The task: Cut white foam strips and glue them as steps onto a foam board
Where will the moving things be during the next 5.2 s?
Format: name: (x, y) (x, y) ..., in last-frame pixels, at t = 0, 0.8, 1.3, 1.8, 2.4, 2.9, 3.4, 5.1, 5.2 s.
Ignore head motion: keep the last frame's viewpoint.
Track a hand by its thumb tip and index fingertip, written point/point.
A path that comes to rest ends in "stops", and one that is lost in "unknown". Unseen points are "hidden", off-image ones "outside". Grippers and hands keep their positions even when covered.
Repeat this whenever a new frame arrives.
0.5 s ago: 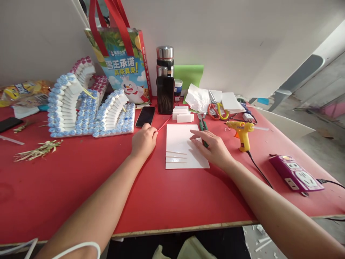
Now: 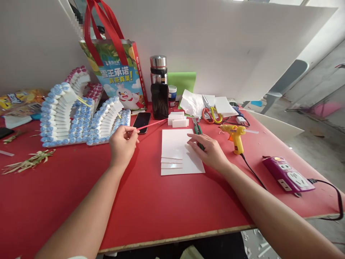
thin red straw strip: (150, 124) (144, 119) (144, 119) (144, 117) (145, 118) (151, 128) (145, 130) stops
pale yellow straw: (139, 112) (139, 112) (139, 112) (139, 112) (139, 112) (139, 112) (139, 112) hidden (130, 112)
left hand: (137, 132)/(136, 132) (125, 126)/(123, 128) (130, 132)/(130, 130) (131, 132)/(131, 131) (136, 135)/(135, 134) (143, 140)/(145, 142) (147, 140)/(144, 128) (148, 143)/(143, 133) (148, 143)/(143, 133)
right hand: (192, 143)/(187, 137) (198, 138)/(194, 138) (178, 124)/(174, 109) (179, 126)/(173, 121) (174, 123)/(173, 117) (158, 115)/(155, 115) (139, 120)/(137, 121) unknown

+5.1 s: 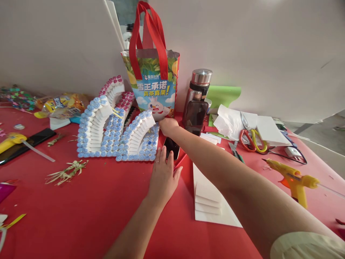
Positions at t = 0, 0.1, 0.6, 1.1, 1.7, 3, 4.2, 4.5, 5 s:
pale yellow straw: hidden (158, 122) (175, 136) (214, 165) (233, 194) (220, 182) (222, 190) (184, 166) (190, 165)
left hand: (178, 166)/(173, 152) (178, 166)/(173, 153) (179, 165)/(173, 150) (188, 165)/(182, 150) (233, 195)/(244, 195) (213, 178)/(208, 168) (213, 179)/(210, 178) (186, 158)/(182, 157) (195, 164)/(186, 158)

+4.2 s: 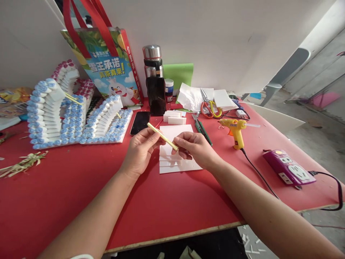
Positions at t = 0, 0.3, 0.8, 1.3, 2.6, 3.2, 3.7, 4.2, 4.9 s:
pale yellow straw: (163, 137) (134, 128) (142, 128) (157, 131) (151, 130) stops
red and yellow scissors: (209, 105) (209, 105) (209, 105) (209, 105) hidden (215, 92) (187, 140) (185, 143) (186, 142)
left hand: (159, 132)/(159, 134) (136, 122)/(136, 124) (148, 128)/(143, 126) (160, 132)/(159, 133) (154, 130)/(155, 131) (152, 129)/(151, 131) stops
right hand: (174, 137)/(177, 145) (187, 126)/(186, 133) (197, 134)/(191, 132) (171, 144)/(170, 143) unknown

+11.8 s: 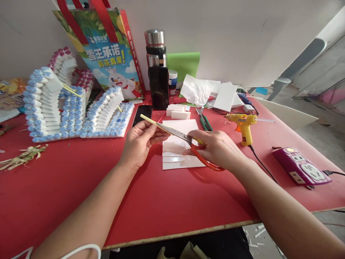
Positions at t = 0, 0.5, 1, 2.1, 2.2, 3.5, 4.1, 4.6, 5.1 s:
pale yellow straw: (157, 124) (159, 125) (162, 128) (165, 130) (168, 132) (171, 135) (170, 134) (166, 135) (165, 131)
left hand: (158, 124)/(160, 126) (162, 125)/(162, 128) (164, 128)/(165, 129) (167, 130)/(168, 131) (168, 131)/(170, 132) (171, 134)/(173, 134) (171, 134)/(174, 132) (163, 131)/(171, 127) (163, 129)/(166, 129)
right hand: (186, 150)/(190, 141) (185, 149)/(190, 142) (185, 149)/(190, 141) (184, 150)/(189, 141) (184, 149)/(189, 140) (184, 148)/(190, 140) (184, 148)/(190, 140) (179, 158)/(184, 147) (181, 150)/(185, 141)

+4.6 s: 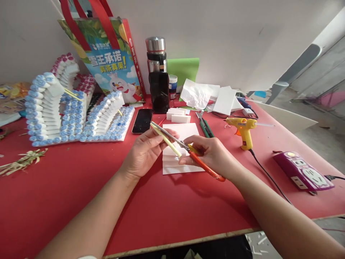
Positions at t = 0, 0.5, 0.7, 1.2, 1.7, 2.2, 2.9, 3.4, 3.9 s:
pale yellow straw: (166, 140) (166, 136) (158, 132) (163, 140) (159, 137) (160, 137) (170, 146) (171, 152) (168, 145)
red and yellow scissors: (190, 150) (193, 145) (204, 127) (188, 147) (200, 107) (200, 103) stops
left hand: (164, 136)/(172, 132) (164, 134)/(166, 134) (156, 131)/(159, 131) (161, 137)/(166, 137) (157, 135)/(160, 135) (157, 135)/(161, 136) (168, 143)/(173, 144) (171, 148)/(178, 145) (166, 142)/(172, 144)
right hand: (180, 164)/(185, 152) (181, 155)/(185, 145) (194, 131)/(196, 134) (180, 160)/(178, 148) (195, 111)/(200, 111) (195, 110)/(197, 110) (192, 147)/(191, 145) (192, 163)/(193, 166) (208, 190)/(208, 191)

